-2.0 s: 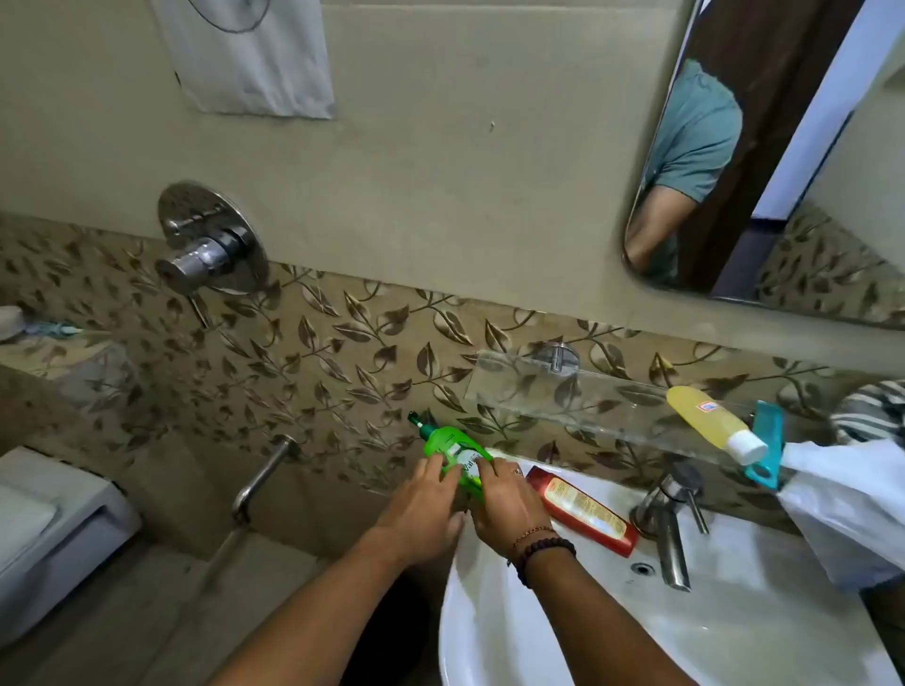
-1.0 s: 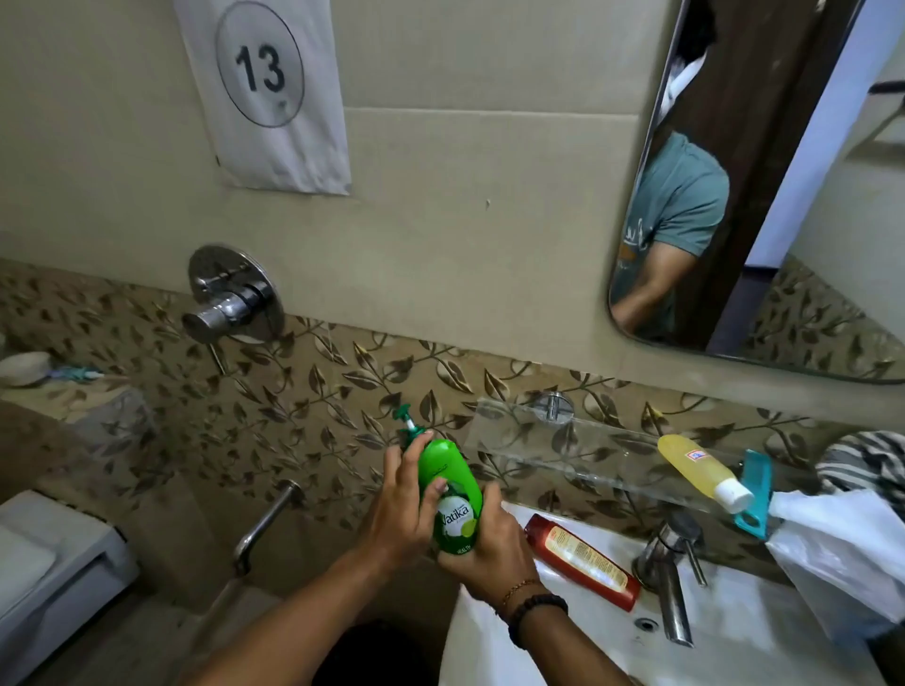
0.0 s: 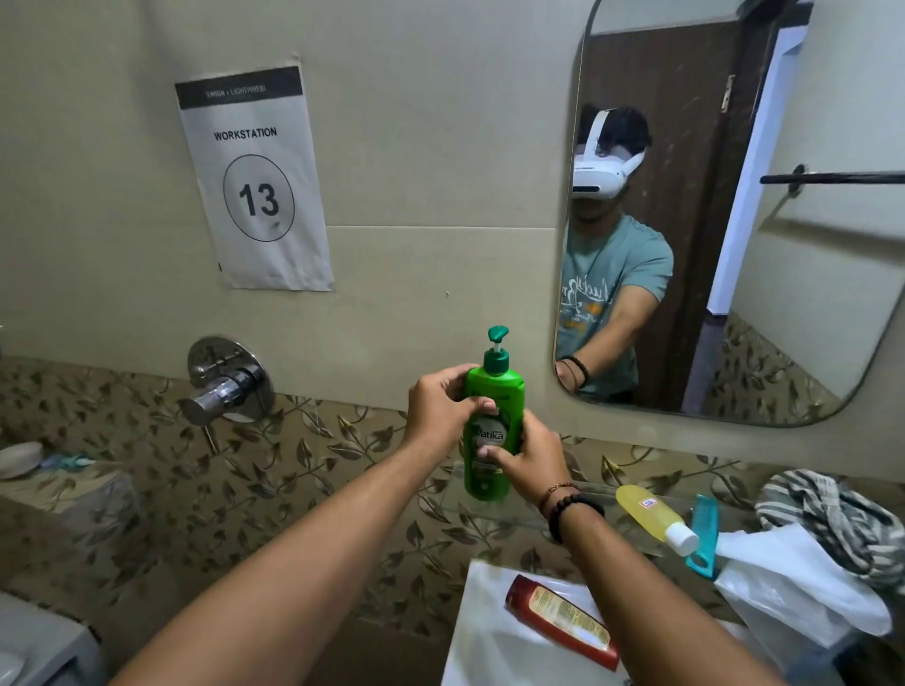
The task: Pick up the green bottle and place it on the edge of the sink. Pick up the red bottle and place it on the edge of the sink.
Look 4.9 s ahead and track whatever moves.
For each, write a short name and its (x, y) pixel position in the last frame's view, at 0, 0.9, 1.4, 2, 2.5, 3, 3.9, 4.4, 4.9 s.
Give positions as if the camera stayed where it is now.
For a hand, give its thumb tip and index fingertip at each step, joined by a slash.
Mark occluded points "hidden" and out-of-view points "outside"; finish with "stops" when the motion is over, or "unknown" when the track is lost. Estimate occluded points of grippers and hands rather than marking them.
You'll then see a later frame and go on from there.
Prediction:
red bottle: (563, 621) (539, 612) (551, 613) (545, 627) (548, 569) (573, 448) (562, 454) (568, 467) (580, 450)
left hand: (488, 408)/(476, 372) (523, 580)/(516, 586) (540, 636)/(535, 572) (535, 639)/(529, 584) (539, 547)/(542, 502) (565, 414)/(567, 393) (550, 422)/(562, 398) (581, 429)/(580, 395) (655, 519)/(666, 499)
right hand: (479, 449)/(495, 417) (535, 577)/(545, 585) (576, 644)/(570, 611) (576, 661)/(560, 639) (549, 622)/(547, 583) (567, 479)/(572, 448) (553, 483)/(562, 448) (590, 485)/(601, 451) (639, 519)/(670, 510)

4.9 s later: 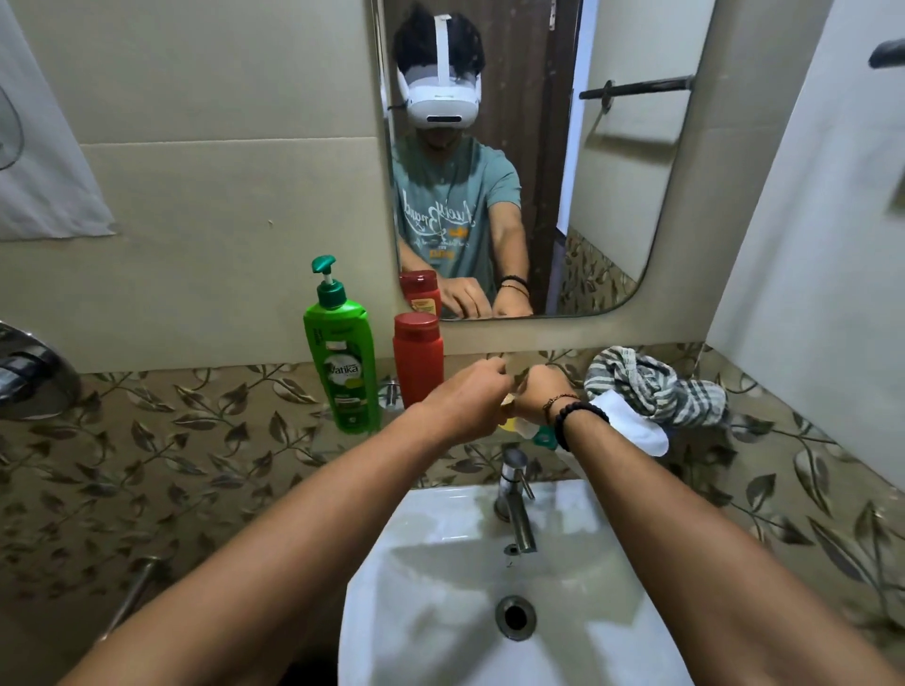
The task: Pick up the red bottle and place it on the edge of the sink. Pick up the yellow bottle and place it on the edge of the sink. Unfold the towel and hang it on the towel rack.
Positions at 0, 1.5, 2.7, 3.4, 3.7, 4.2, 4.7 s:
yellow bottle with white cap: (509, 412) (489, 391) stops
checked towel: (653, 386) (653, 386) (653, 386) (631, 382) (632, 385) (662, 332) (718, 275)
teal comb: (546, 436) (546, 436) (526, 402) (541, 421) stops
left hand: (505, 412)/(513, 392) (481, 353)/(502, 338) (537, 450)/(543, 438) (560, 387)/(549, 391) (572, 357)/(572, 362) (649, 314)/(650, 278) (689, 241)/(671, 249)
right hand: (495, 416)/(521, 402) (508, 414)/(514, 377) (539, 422)/(524, 412) (615, 349)/(631, 349) (610, 361)/(648, 367) (680, 260)/(676, 258) (822, 82)/(821, 66)

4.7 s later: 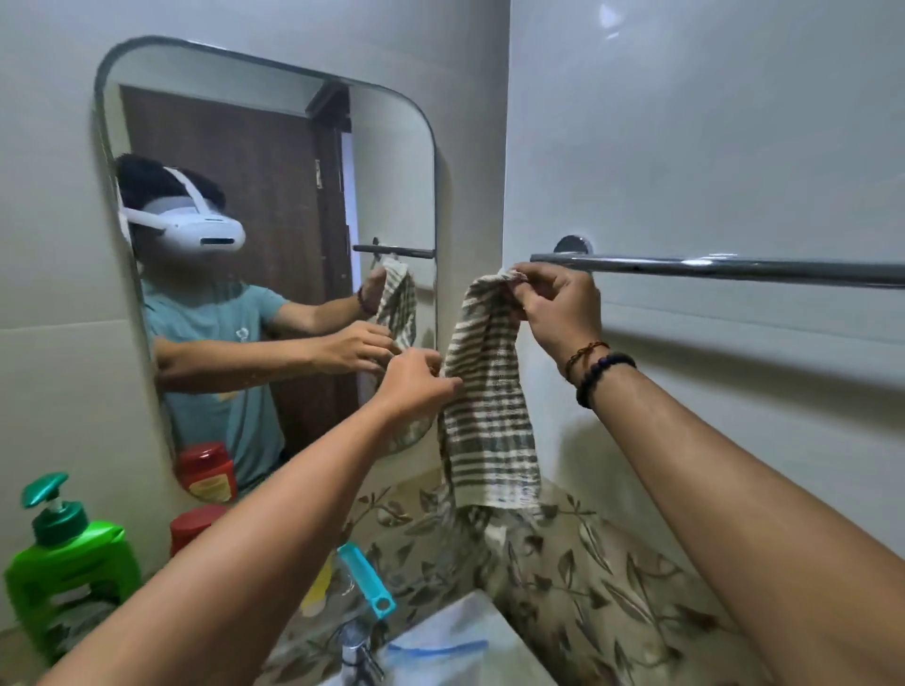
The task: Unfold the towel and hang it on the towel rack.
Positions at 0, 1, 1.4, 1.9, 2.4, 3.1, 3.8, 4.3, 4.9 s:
checked towel: (488, 403) (551, 487) (529, 522) (614, 464) (740, 417) (835, 440) (794, 443) (805, 453) (778, 430)
left hand: (461, 384)/(450, 390) (548, 332)/(537, 285) (587, 328)/(583, 290) (573, 309)/(559, 293) (611, 214)/(595, 209) (707, 246)/(662, 268) (634, 251)/(621, 251) (639, 242)/(628, 247) (610, 229)/(589, 252)
right hand: (509, 281)/(505, 272) (605, 257)/(578, 253) (591, 297)/(606, 296) (843, 135)/(859, 157) outside outside outside outside (895, 237)/(888, 256)

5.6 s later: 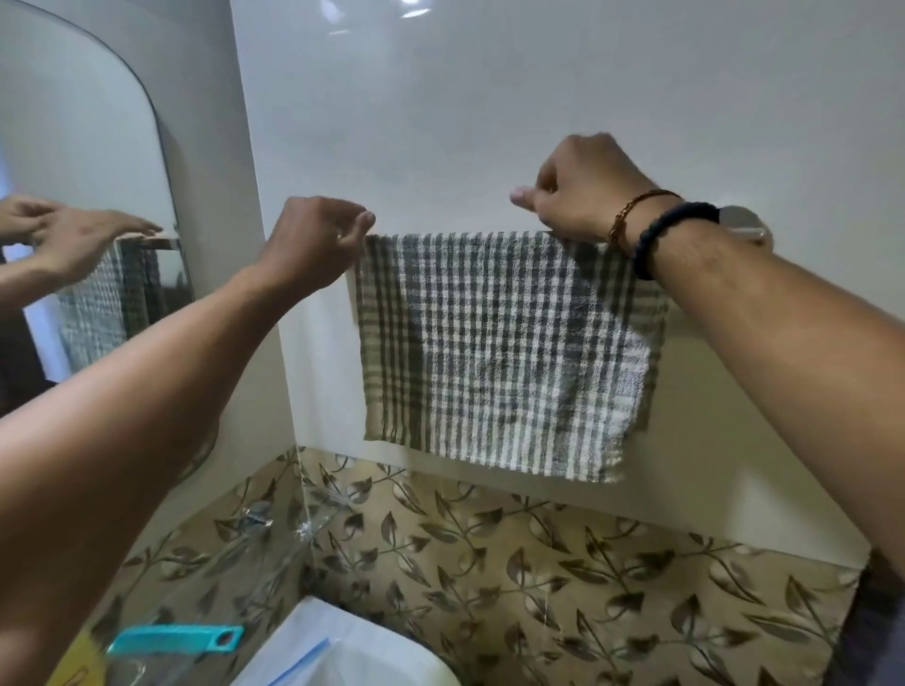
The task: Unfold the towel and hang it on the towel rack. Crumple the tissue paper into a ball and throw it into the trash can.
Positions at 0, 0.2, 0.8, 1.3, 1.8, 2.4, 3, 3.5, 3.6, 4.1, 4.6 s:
white tissue with clear plastic bag: (314, 669) (314, 669) (314, 669) (314, 669) (314, 669) outside outside outside outside hidden outside
left hand: (365, 216)/(348, 243) (351, 225)/(351, 234) (147, 385)/(106, 346) (123, 492)/(63, 460) outside outside outside outside outside unknown
right hand: (512, 191)/(548, 217) (425, 211)/(444, 219) (175, 388)/(181, 344) (141, 478)/(134, 428) outside outside outside outside outside unknown

